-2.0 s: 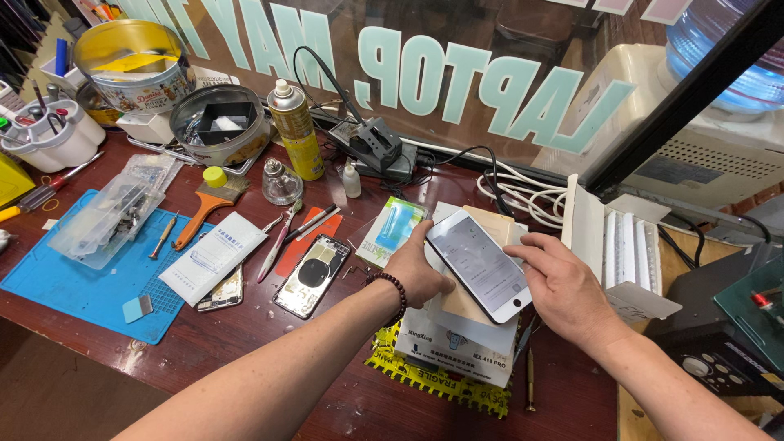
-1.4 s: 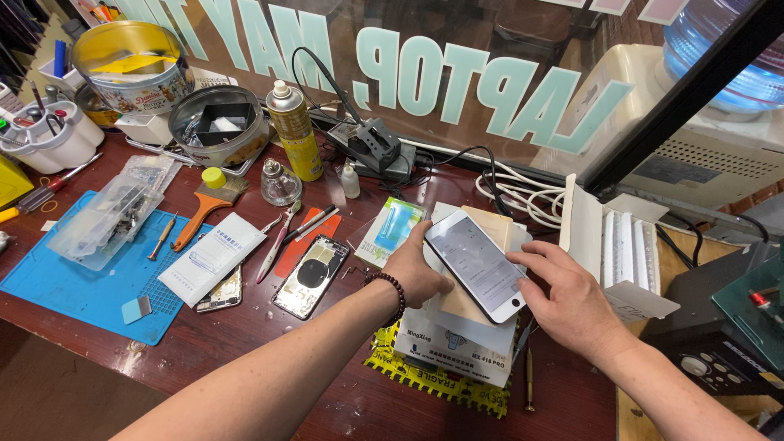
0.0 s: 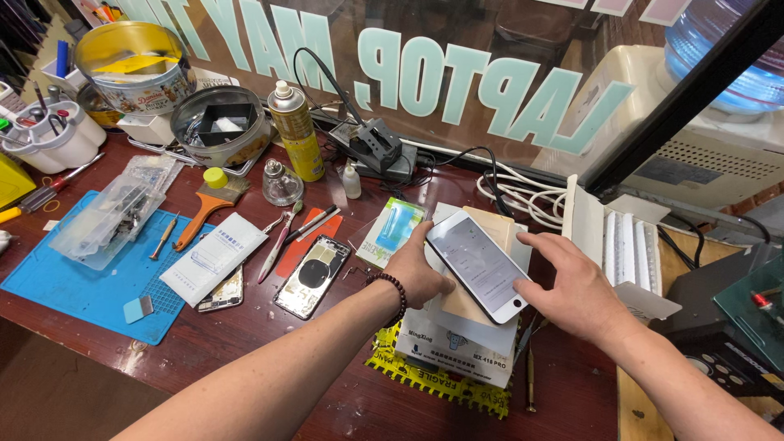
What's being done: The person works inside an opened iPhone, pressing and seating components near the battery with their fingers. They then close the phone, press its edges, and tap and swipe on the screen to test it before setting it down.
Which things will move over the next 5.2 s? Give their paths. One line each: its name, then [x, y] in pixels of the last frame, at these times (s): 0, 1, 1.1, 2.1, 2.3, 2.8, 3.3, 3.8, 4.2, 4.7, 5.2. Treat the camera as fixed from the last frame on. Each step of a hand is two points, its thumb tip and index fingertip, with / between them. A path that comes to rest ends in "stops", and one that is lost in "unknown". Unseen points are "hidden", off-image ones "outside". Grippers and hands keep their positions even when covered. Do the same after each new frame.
right hand: [519, 285]/[523, 235] [526, 278]/[524, 244] [516, 281]/[521, 238] [526, 280]/[517, 258] [543, 283]/[528, 275] [528, 283]/[516, 266] [543, 274]/[528, 259] [514, 279]/[497, 252] [518, 266]/[503, 244] [473, 305]/[498, 215] [476, 302]/[494, 220]

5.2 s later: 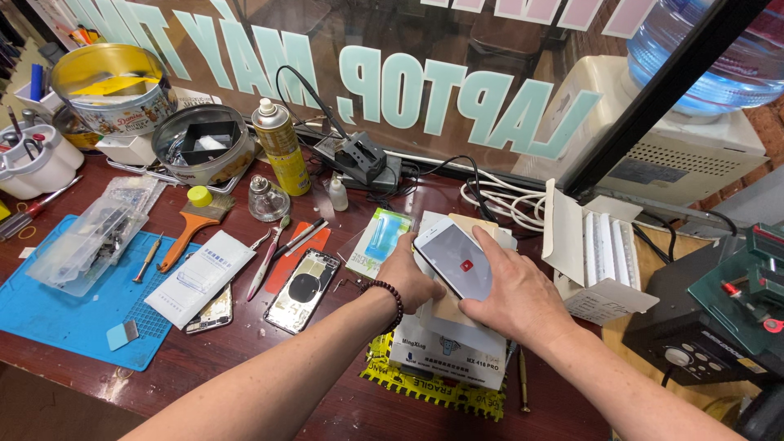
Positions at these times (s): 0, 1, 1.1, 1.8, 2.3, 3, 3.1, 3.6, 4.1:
left hand: [444, 293]/[413, 234] [444, 292]/[413, 233] [444, 293]/[411, 234] [442, 295]/[411, 236] [429, 218]/[472, 236] [428, 208]/[497, 235] [429, 209]/[501, 239] [428, 210]/[494, 235] [424, 208]/[488, 233]
right hand: [466, 307]/[479, 226] [468, 304]/[482, 229] [468, 303]/[481, 229] [470, 289]/[498, 216] [456, 279]/[499, 208] [507, 241]/[509, 203] [510, 236]/[505, 199] [498, 232]/[486, 202] [507, 246]/[494, 218]

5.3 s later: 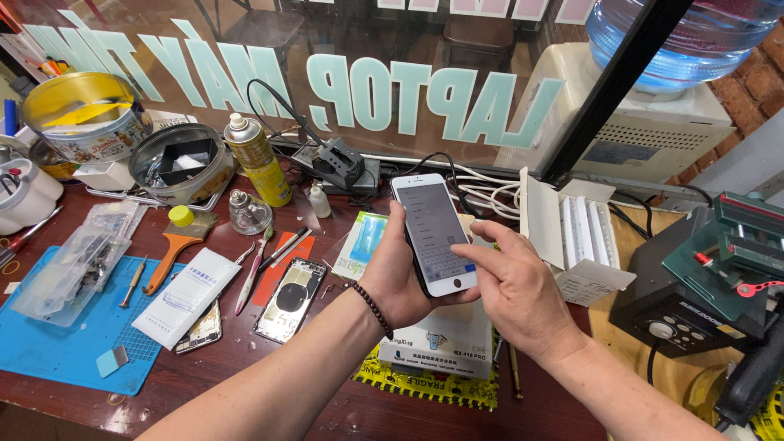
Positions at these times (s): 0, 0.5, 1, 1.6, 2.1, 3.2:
white iPhone: [435, 234] [440, 237] [438, 238] [445, 237] [458, 258] [457, 268]
left hand: [391, 197]/[464, 214] [394, 201]/[465, 218] [394, 202]/[465, 214] [408, 204]/[464, 214] [378, 204]/[409, 227] [395, 270]/[420, 197]
right hand: [478, 262]/[456, 248] [477, 236]/[461, 219] [459, 227]/[440, 200] [431, 283]/[468, 194] [475, 299]/[465, 207] [493, 317]/[488, 228]

